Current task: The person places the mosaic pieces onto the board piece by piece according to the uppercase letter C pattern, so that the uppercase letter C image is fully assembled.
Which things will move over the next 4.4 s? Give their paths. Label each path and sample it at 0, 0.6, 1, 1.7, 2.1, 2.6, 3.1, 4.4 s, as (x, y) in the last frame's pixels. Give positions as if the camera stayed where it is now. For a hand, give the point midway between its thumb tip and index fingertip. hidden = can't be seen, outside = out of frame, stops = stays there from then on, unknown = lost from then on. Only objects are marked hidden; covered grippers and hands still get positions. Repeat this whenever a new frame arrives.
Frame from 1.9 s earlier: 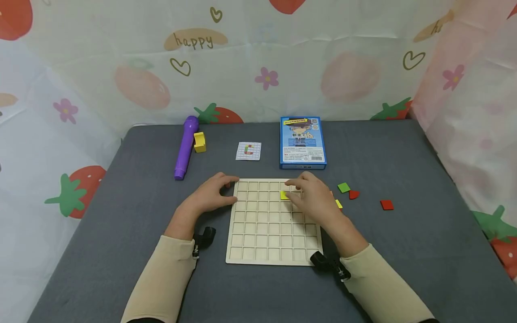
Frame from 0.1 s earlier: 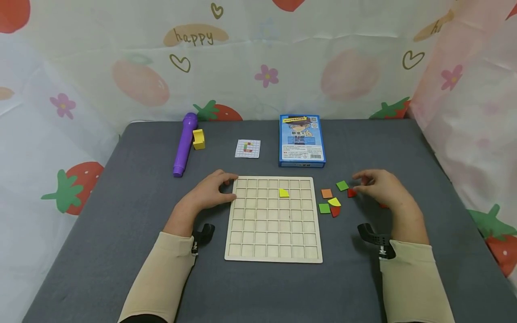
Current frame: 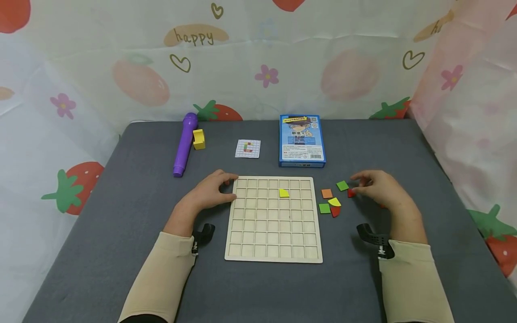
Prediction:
red square tile: (383, 205) (385, 204) (386, 203) (364, 170) (335, 165) (300, 173) (276, 194) (273, 193)
right hand: (341, 183) (352, 190) (375, 204) (354, 173) (329, 167) (296, 174) (273, 193) (280, 194)

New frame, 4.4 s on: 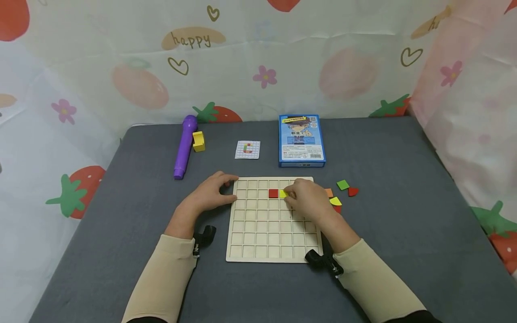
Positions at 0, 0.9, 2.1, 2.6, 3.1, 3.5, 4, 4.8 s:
yellow quarter-circle tile: (335, 201) (335, 201) (321, 192) (322, 189) (310, 174) (277, 175) (262, 196) (262, 195)
right hand: (280, 194) (322, 185) (318, 190) (314, 189) (303, 173) (273, 177) (259, 194) (261, 193)

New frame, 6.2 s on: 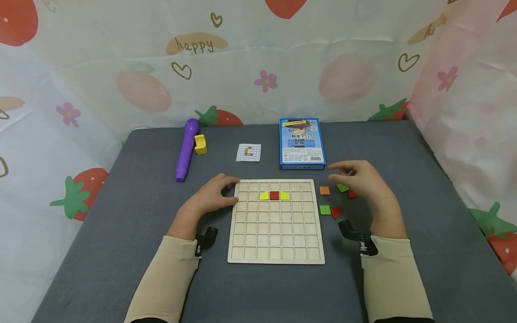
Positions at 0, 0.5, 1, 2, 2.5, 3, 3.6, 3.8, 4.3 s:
green square tile: (343, 188) (342, 187) (342, 183) (294, 175) (263, 201) (261, 208) stops
right hand: (322, 172) (333, 182) (332, 181) (288, 177) (260, 199) (259, 206) (264, 200) (276, 192) (305, 202)

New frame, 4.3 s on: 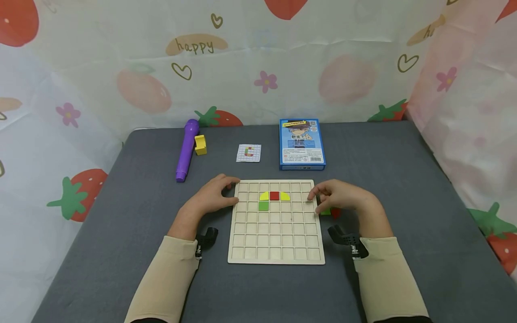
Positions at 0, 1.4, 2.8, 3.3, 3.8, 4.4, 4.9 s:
green square tile: (326, 212) (305, 186) (261, 216) stops
right hand: (305, 203) (299, 188) (260, 217) (267, 203) (309, 181) (326, 208) (318, 199)

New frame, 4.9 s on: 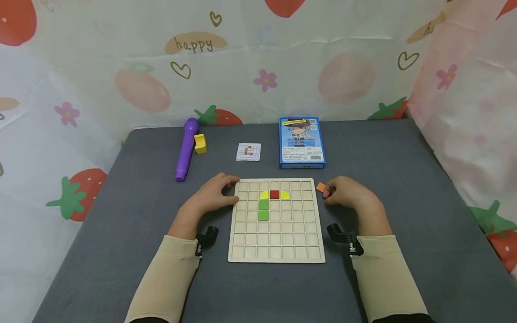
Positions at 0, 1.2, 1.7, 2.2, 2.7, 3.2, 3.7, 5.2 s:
red quarter-circle tile: hidden (333, 176) (294, 183) (267, 218) (263, 226) stops
right hand: (318, 198) (325, 178) (292, 185) (266, 217) (262, 227) (261, 229) (278, 197) (318, 185)

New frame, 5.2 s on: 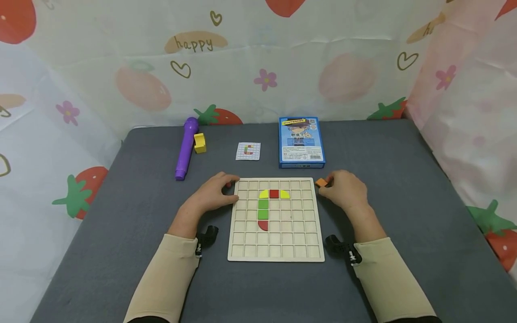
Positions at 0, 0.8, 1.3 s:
orange square tile: (322, 183) (301, 185) hidden
right hand: (317, 184) (299, 186) unknown

